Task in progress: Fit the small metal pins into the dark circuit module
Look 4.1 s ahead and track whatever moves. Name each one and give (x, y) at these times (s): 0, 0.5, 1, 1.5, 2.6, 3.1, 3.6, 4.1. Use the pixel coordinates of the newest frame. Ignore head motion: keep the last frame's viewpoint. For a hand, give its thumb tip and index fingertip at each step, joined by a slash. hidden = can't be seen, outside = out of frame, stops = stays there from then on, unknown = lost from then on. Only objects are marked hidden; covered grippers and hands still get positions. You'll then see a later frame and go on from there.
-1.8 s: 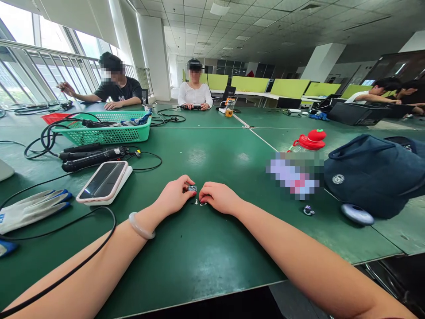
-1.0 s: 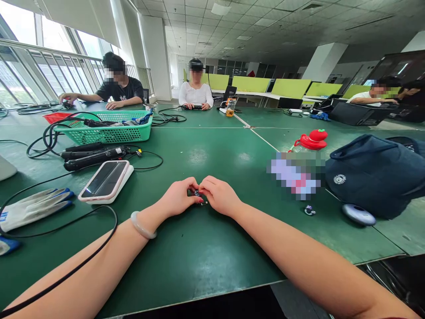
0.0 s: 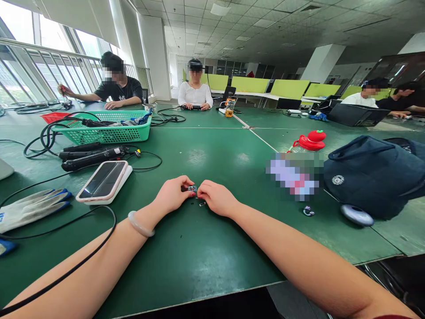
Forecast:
dark circuit module: (192, 189) (195, 192) (190, 185) (195, 186) (187, 180) (192, 184) (196, 186) (197, 189)
left hand: (193, 192)/(194, 186) (201, 199)/(198, 193) (192, 187)/(191, 183) (200, 191)/(194, 186) (192, 183)/(187, 180) (198, 189)/(193, 183) (200, 192)/(195, 187) (202, 195)/(195, 189)
right hand: (201, 194)/(200, 198) (202, 191)/(200, 194) (194, 204)/(192, 203) (203, 187)/(202, 188) (208, 186)/(200, 177) (208, 185)/(202, 186) (205, 184)/(197, 183) (203, 188)/(195, 184)

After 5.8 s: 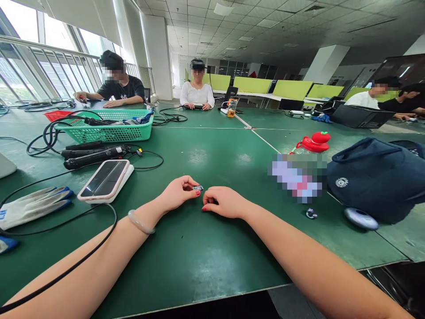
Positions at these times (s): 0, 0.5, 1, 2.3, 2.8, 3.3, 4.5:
left hand: (201, 193)/(198, 188) (202, 195)/(199, 190) (203, 200)/(199, 194) (191, 186)/(195, 183) unknown
right hand: (204, 207)/(207, 207) (209, 199)/(209, 201) (207, 190)/(205, 194) (199, 192)/(205, 195) (210, 182)/(216, 193) (210, 182)/(213, 193) (203, 195)/(200, 196)

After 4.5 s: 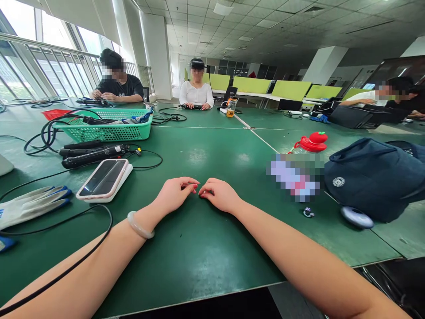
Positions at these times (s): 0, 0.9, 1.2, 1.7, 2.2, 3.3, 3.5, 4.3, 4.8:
dark circuit module: hidden (195, 182) (197, 177) (195, 173) (195, 170) (199, 189) stops
left hand: (195, 185)/(198, 185) (196, 184)/(200, 179) (200, 183)/(203, 177) (196, 172)/(199, 167) (193, 171)/(197, 163) (191, 167)/(200, 165) (189, 161)/(200, 162) (183, 154)/(196, 159) (183, 153)/(197, 159)
right hand: (201, 195)/(199, 196) (208, 179)/(208, 179) (213, 175)/(212, 174) (218, 175)/(215, 172) (219, 169)/(212, 170) (233, 156)/(211, 165) stops

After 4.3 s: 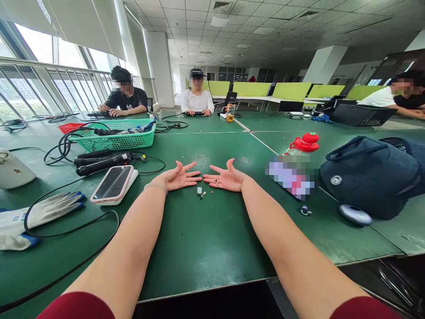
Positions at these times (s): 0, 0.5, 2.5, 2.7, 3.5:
right hand: (230, 156)/(210, 166) (230, 156)/(210, 166) (182, 185)/(172, 169) (188, 183)/(181, 164) (168, 207)/(153, 200)

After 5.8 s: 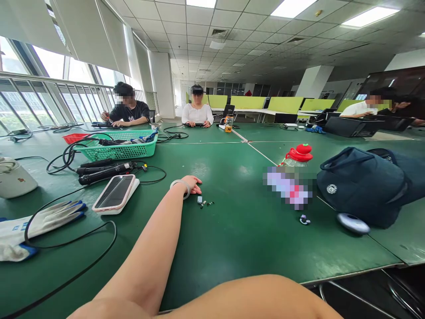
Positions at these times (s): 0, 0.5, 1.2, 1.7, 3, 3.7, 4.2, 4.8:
left hand: (199, 179)/(201, 182) (199, 179)/(201, 183) (198, 180)/(201, 182) (200, 198)/(205, 192) (201, 196)/(205, 198) (204, 197)/(208, 192) (203, 197)/(206, 188) (206, 200)/(208, 189)

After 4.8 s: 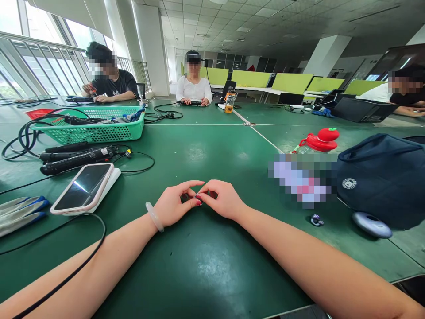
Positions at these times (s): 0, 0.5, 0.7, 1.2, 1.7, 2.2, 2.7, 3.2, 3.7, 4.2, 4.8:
left hand: (200, 200)/(203, 185) (196, 196)/(200, 189) (196, 194)/(199, 191) (195, 197)/(198, 190) (198, 201)/(197, 194) (199, 203)/(198, 196) (198, 202)/(198, 196) (199, 203)/(198, 196) (200, 204)/(198, 197) (199, 204)/(199, 197) (201, 209)/(197, 203)
right hand: (199, 196)/(200, 199) (202, 195)/(199, 197) (202, 200)/(199, 201) (203, 199)/(203, 200) (206, 193)/(204, 197) (209, 193)/(205, 196) (212, 196)/(206, 198) (212, 197)/(212, 200) (210, 202)/(208, 206) (211, 204)/(210, 206) (204, 199)/(202, 203)

